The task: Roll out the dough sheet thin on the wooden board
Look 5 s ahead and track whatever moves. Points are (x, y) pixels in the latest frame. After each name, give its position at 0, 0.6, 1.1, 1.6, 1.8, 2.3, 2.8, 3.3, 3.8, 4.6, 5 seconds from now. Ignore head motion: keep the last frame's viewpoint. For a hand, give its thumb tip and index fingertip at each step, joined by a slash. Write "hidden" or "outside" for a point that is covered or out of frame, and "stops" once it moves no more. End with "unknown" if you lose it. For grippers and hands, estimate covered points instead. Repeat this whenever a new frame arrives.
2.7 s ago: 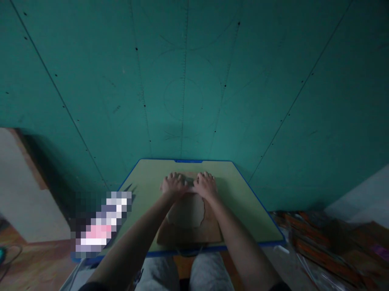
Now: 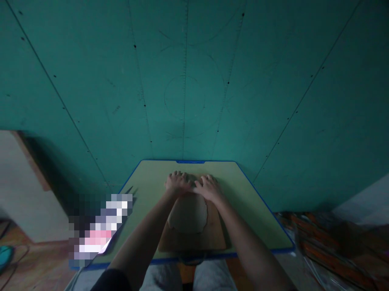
wooden rolling pin: (192, 189) (189, 199) (189, 199) (192, 192) (194, 191) (196, 187) (196, 187) (196, 186) (193, 192) (183, 206) (190, 212)
left hand: (190, 180)/(186, 178) (185, 191)/(183, 186) (185, 194)/(185, 191) (191, 183)/(189, 181) (194, 179)/(191, 176) (196, 175)/(193, 174) (195, 175)/(193, 174) (195, 174)/(191, 174) (190, 181)/(188, 179) (174, 222)/(180, 208) (190, 230)/(197, 213)
right hand: (195, 182)/(200, 180) (189, 202)/(195, 193) (188, 208)/(195, 192) (194, 195)/(198, 187) (195, 190)/(201, 183) unknown

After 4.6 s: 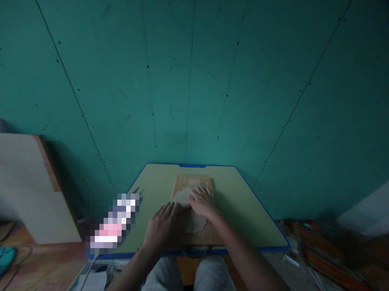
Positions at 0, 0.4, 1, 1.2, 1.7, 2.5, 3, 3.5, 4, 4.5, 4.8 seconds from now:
wooden rolling pin: (185, 206) (192, 212) (206, 216) (204, 216) (207, 219) (207, 223) (206, 221) (198, 218) (192, 218) (199, 222) (200, 224)
left hand: (178, 221)/(183, 208) (192, 227)/(199, 213) (203, 260)/(208, 217) (204, 260)/(208, 219) (199, 254)/(211, 221) (203, 263)/(219, 266) (195, 262)/(214, 251) (185, 246)/(202, 225) (180, 241)/(191, 222) (179, 253)/(198, 226) (179, 251)/(199, 229)
right hand: (188, 195)/(190, 192) (195, 206)/(193, 200) (214, 217)/(204, 208) (209, 208)/(200, 202) (206, 201)/(203, 195) (207, 203)/(205, 195) (205, 202)/(205, 194) (199, 196)/(196, 193) (192, 190)/(191, 194) (201, 195)/(198, 199) (206, 203)/(203, 202)

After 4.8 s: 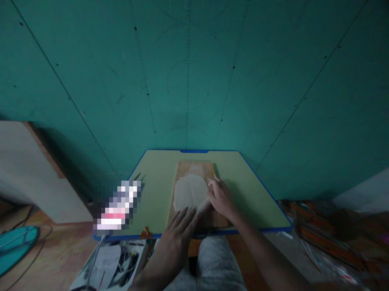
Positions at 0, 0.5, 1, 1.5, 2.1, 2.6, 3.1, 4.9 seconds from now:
wooden rolling pin: (203, 208) (192, 205) (207, 209) (205, 206) (187, 183) (187, 184) (194, 193) (193, 193)
left hand: (183, 233)/(202, 213) (183, 211)/(186, 201) (194, 234)/(207, 213) (186, 224)/(204, 208) (176, 207)/(184, 192) (177, 206)/(183, 193) (181, 213)/(189, 200) (182, 210)/(187, 202)
right hand: (208, 188)/(205, 187) (201, 187)/(198, 179) (219, 201)/(210, 190) (220, 200)/(209, 190) (216, 198)/(211, 188) (228, 189)/(225, 189) (268, 181)/(267, 186) (292, 209)/(291, 213)

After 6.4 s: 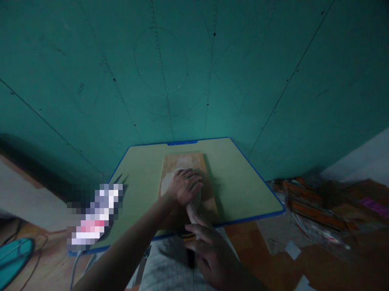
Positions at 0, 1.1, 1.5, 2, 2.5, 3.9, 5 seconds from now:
wooden rolling pin: (189, 204) (184, 203) (197, 206) (183, 199) (174, 197) (178, 205) (185, 198)
left hand: (201, 184)/(203, 180) (197, 178)/(202, 172) (227, 185)/(222, 176) (185, 177)/(184, 167) (189, 177)/(190, 171) (163, 237)/(169, 221) (171, 202)/(173, 199)
right hand: (197, 253)/(182, 250) (157, 263)/(166, 259) (176, 259)/(169, 259) (164, 257)/(161, 248) (186, 228)/(177, 221) (176, 189)/(171, 179) (211, 207)/(206, 187)

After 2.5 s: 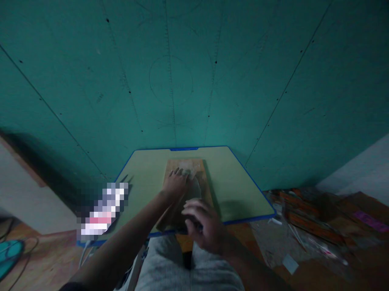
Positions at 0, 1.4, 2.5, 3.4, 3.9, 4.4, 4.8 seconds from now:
wooden rolling pin: (174, 199) (178, 206) (185, 199) (189, 181) (188, 191) (176, 204) (172, 205)
left hand: (190, 181)/(191, 175) (164, 235)/(169, 220) (172, 202)/(174, 200) (194, 166)/(189, 165) (187, 185)/(185, 178) (170, 209)/(172, 202) (170, 210)/(172, 203)
right hand: (186, 223)/(179, 217) (177, 190)/(173, 182) (209, 209)/(205, 190) (208, 179)/(206, 175) (208, 197)/(204, 185) (189, 203)/(189, 193) (180, 199)/(181, 188)

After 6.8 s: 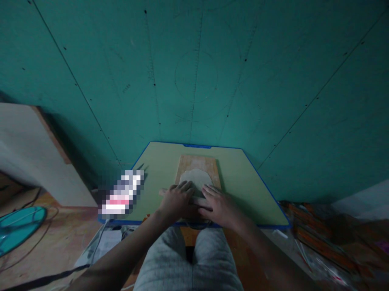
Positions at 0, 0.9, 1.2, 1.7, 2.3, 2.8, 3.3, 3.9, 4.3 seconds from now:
wooden rolling pin: (189, 199) (186, 198) (186, 198) (184, 198) (183, 197) (183, 201) (181, 202) (183, 198) (184, 196)
left hand: (197, 206)/(194, 193) (192, 205)/(191, 190) (190, 206)/(191, 191) (190, 205)/(189, 192) (193, 205)/(197, 190) (194, 208)/(194, 196) (193, 207)/(194, 196) (194, 206)/(199, 187) (196, 208)/(198, 182)

